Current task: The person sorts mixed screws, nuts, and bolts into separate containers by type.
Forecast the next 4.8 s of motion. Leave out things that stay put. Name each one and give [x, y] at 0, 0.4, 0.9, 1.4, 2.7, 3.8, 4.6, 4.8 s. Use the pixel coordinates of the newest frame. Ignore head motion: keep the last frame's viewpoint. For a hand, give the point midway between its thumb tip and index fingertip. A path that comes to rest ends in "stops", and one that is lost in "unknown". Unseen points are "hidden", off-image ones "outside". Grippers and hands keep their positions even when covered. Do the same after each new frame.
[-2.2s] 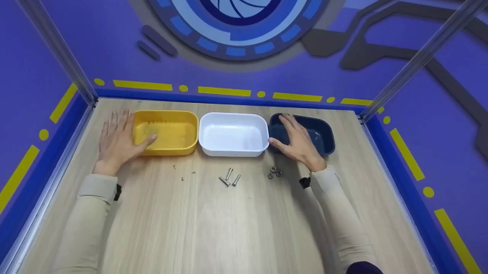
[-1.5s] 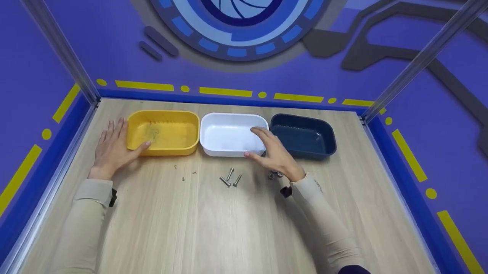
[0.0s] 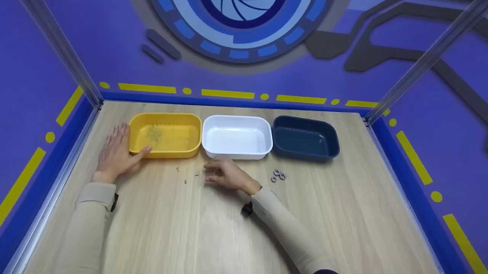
small dark screw: [197, 175] [197, 175] [196, 174] [196, 175] [189, 162] [178, 133] [178, 125] [178, 126]
right hand: [208, 176] [201, 177] [198, 177] [198, 177] [192, 166] [182, 137] [181, 128] [180, 129]

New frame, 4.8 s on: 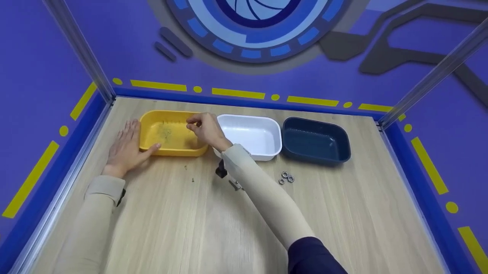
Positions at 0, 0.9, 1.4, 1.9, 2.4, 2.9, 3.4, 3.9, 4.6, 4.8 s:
right hand: [190, 127] [192, 145] [193, 158] [194, 175] [194, 183] [195, 184] [195, 182] [196, 181] stops

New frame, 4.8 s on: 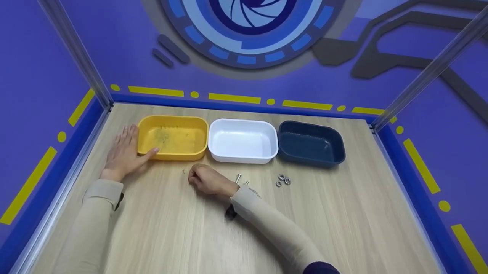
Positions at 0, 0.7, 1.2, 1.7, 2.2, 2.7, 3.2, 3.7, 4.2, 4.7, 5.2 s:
small dark screw: [190, 181] [186, 161] [185, 143] [182, 132] [184, 128] [186, 145] stops
right hand: [194, 182] [190, 164] [188, 146] [186, 136] [188, 132] [190, 132] [188, 141] [187, 159] [186, 170] [187, 175] [187, 175]

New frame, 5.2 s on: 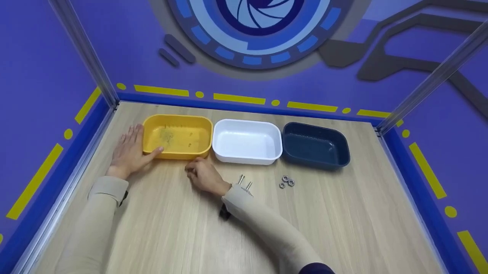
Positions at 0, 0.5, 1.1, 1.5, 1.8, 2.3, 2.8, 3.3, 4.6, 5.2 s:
small dark screw: [186, 170] [187, 172] [186, 174] [186, 174] [184, 169] [181, 158] [181, 146] [182, 135] [190, 149] [190, 149]
right hand: [190, 175] [191, 177] [191, 178] [191, 178] [189, 174] [186, 161] [185, 150] [187, 140] [194, 133] [209, 134]

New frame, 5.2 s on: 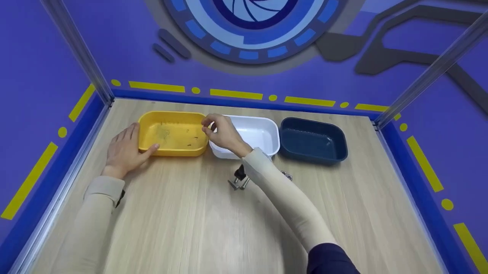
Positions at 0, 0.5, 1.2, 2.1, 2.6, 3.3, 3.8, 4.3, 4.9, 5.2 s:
silver bolt: [245, 183] [245, 183] [245, 183] [245, 183] [245, 183] [245, 184] [245, 181] [245, 177] [246, 157] [244, 143]
left hand: [152, 137] [164, 136] [195, 140] [219, 144] stops
right hand: [206, 130] [223, 138] [241, 154] [244, 173] [246, 181] [248, 187] [247, 185] [247, 181] [247, 162] [246, 147]

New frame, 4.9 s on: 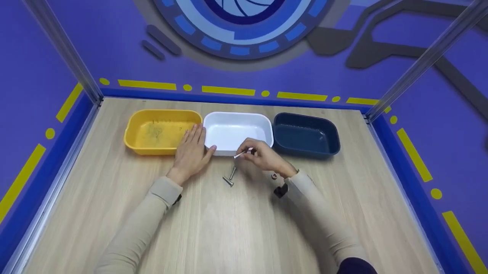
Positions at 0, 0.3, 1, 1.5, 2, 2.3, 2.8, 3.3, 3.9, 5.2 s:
silver bolt: [240, 154] [238, 139] [234, 128] [233, 124] [235, 125] [237, 131] stops
right hand: [241, 159] [240, 144] [236, 132] [236, 128] [238, 126] [239, 125] [238, 126] [237, 131] [238, 142] [237, 165]

